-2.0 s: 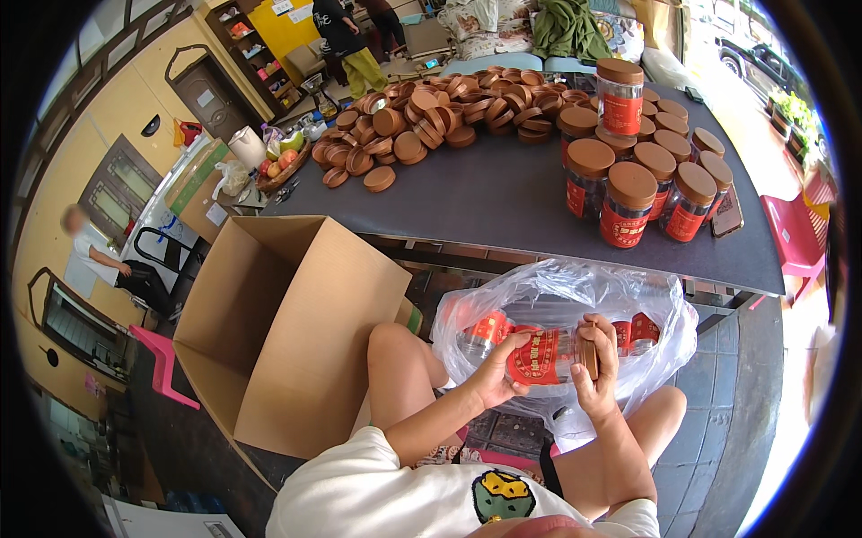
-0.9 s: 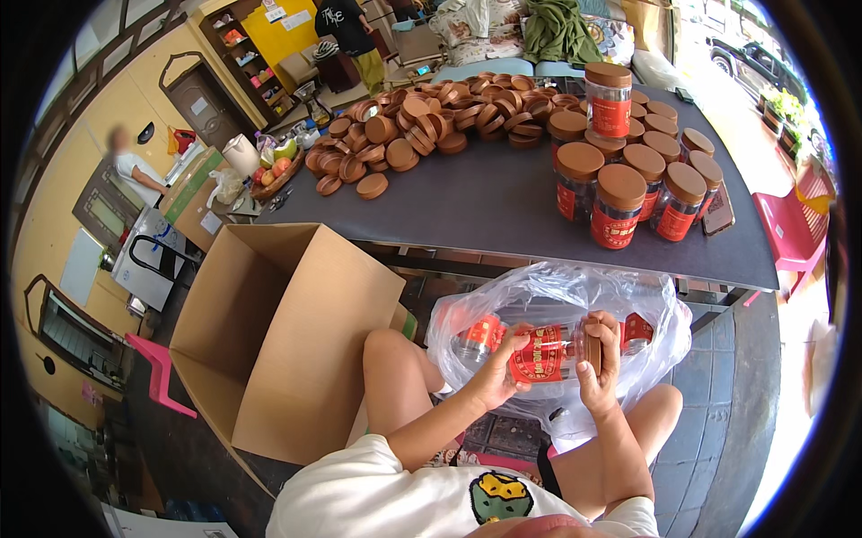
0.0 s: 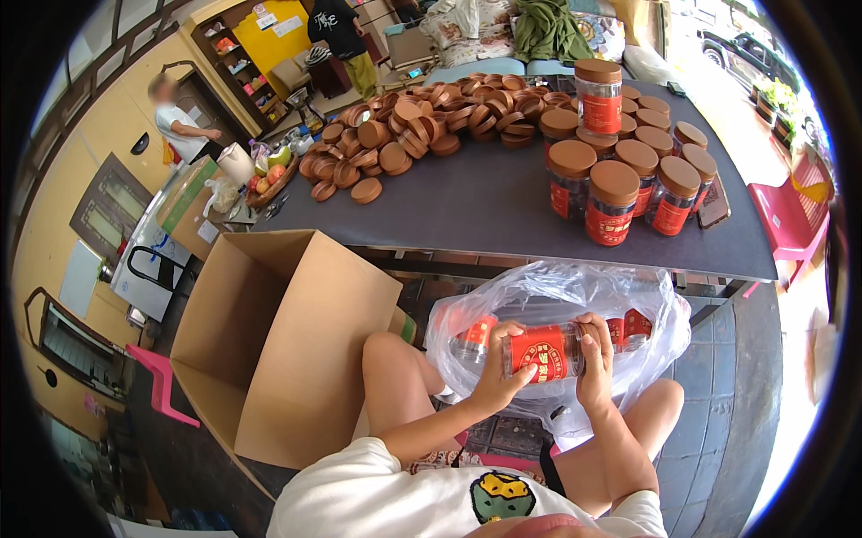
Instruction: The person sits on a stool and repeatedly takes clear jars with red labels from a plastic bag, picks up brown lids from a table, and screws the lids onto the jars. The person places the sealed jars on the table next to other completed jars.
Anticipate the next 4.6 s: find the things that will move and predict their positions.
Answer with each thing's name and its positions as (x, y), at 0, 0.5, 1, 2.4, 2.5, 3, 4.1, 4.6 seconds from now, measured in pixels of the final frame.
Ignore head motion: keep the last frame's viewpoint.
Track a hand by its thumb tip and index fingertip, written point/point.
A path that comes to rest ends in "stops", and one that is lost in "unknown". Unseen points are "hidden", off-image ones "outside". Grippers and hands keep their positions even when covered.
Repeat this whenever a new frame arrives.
clear jar with red label: (543, 354) (524, 368) (541, 357) (552, 384) (564, 370) (556, 348) (535, 174) (562, 174)
brown jar lid: (589, 348) (566, 365) (591, 352) (595, 383) (608, 379) (597, 335) (532, 139) (543, 138)
left hand: (533, 366)/(518, 332) (505, 337)/(528, 348) (521, 364)/(506, 323) (526, 415)/(525, 384) (531, 407)/(533, 341) (543, 380)/(524, 334) (553, 202)/(519, 174) (542, 198)/(538, 196)
right hand: (586, 337)/(581, 320) (541, 390)/(549, 357) (579, 366)/(583, 323) (607, 330)/(563, 330) (628, 345)/(588, 330) (597, 328)/(584, 299) (558, 344)/(560, 323) (544, 398)/(543, 368)

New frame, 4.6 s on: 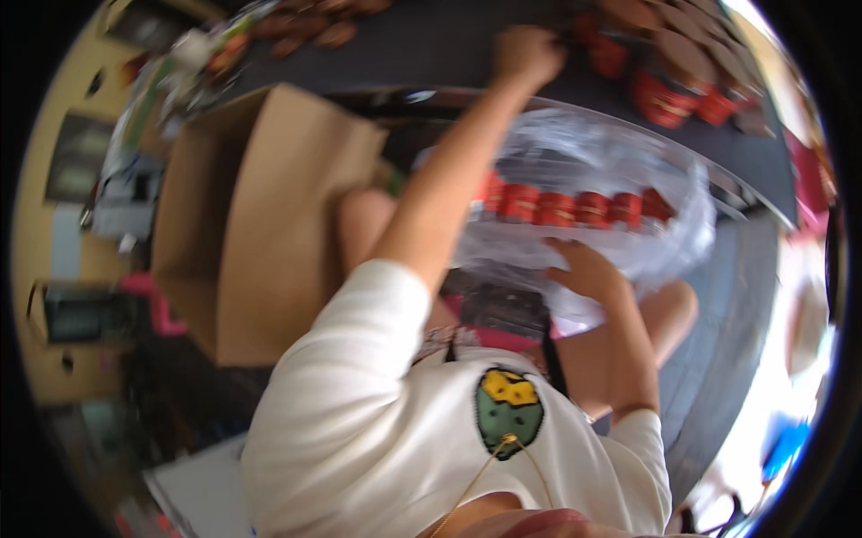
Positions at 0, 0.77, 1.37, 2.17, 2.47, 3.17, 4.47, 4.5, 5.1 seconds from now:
brown jar lid: (335, 35) (344, 29) (389, 31) (569, 226) (597, 208) (610, 209) (637, 222) (639, 225) (633, 218)
clear jar with red label: hidden (477, 189) (477, 189) (477, 189) (475, 188) (536, 199) (565, 214) stops
left hand: (561, 46)/(555, 44) (369, 39)/(331, 21) (398, 39)/(381, 17) (539, 193)/(564, 241) (502, 176)/(488, 141) (485, 174)/(505, 161) (522, 177)/(539, 182) (522, 178)/(541, 185) (538, 204)/(531, 178)
right hand: (548, 272)/(548, 237) (552, 268)/(553, 229) (554, 253)/(558, 222) (583, 224)/(552, 189) (589, 192)/(588, 175) (575, 235)/(602, 163) (608, 228)/(613, 177) (607, 234)/(614, 179) (610, 223)/(608, 175)

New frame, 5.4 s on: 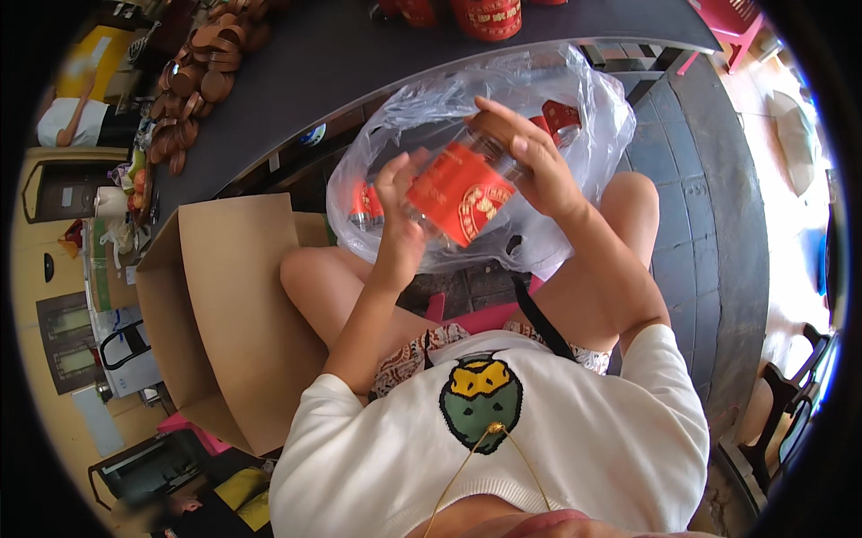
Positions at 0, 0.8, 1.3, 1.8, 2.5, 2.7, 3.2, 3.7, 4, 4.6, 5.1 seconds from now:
brown jar lid: (501, 134) outside stops
clear jar with red label: (462, 188) (361, 29) (371, 26) stops
brown jar lid: hidden (207, 92) (207, 92) (203, 89) (219, 95) (221, 107) (484, 160) (482, 167) (480, 167) (461, 165) (468, 171)
clear jar with red label: hidden hidden (363, 204) (363, 204) (363, 204) (363, 204) (363, 204) (359, 201) (365, 205) (414, 181) (432, 190)
left hand: (442, 231)/(429, 164) (385, 40)/(328, 26) (252, 106)/(232, 101) (245, 89)/(226, 88) (233, 97)/(239, 96) (227, 111)/(238, 100) (430, 175)/(411, 154) (398, 181)/(366, 171) (396, 171)/(387, 166) (360, 186)/(372, 160) (391, 179)/(409, 166)
right hand: (518, 134)/(479, 101) (477, 147)/(462, 145) (476, 155)/(467, 153) (473, 167)/(468, 165) (461, 170)/(457, 166) (465, 167)/(458, 158) (477, 145)/(474, 126) (464, 156)/(462, 132) (462, 156)/(461, 133) (469, 182)/(466, 111) (475, 186)/(466, 126)

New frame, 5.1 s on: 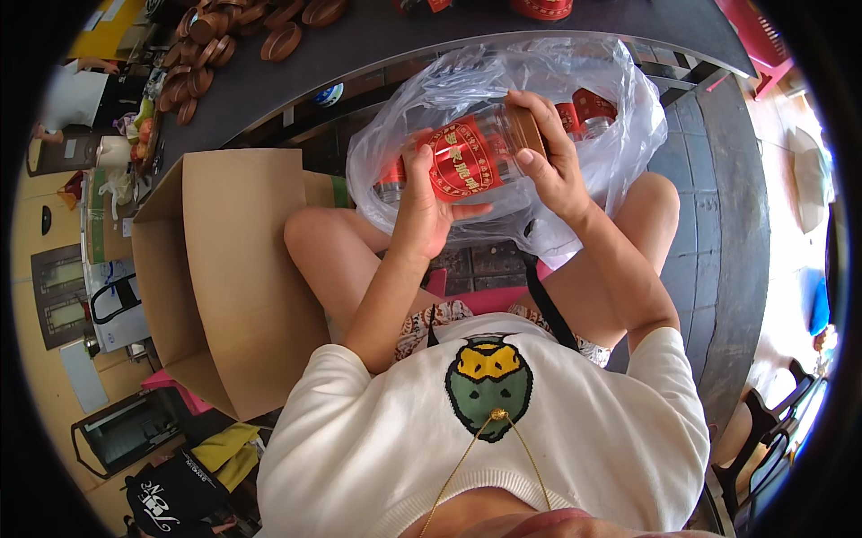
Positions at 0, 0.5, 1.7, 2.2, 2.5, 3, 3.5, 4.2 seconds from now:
brown jar lid: (525, 136) (533, 142) outside outside hidden hidden hidden hidden
clear jar with red label: (465, 156) (472, 162) outside outside hidden hidden hidden hidden
brown jar lid: (282, 42) (282, 42) (282, 42) (274, 45) (300, 39) (546, 124) (562, 112) (497, 152)
clear jar with red label: (594, 112) (594, 112) (594, 112) (594, 112) (594, 112) (594, 112) (582, 117) (466, 159)
left hand: (420, 140)/(437, 131) (440, 161)/(431, 132) (459, 184)/(459, 159) (287, 57)/(266, 44) (308, 51)/(303, 54) (506, 137)/(508, 126) (542, 122)/(533, 107) (486, 168)/(485, 143)
right hand: (509, 159)/(506, 98) (533, 165)/(513, 98) outside (619, 4)/(660, 3) (636, 22)/(673, 10) (544, 106)/(548, 85) (534, 110)/(548, 80) (488, 183)/(467, 124)

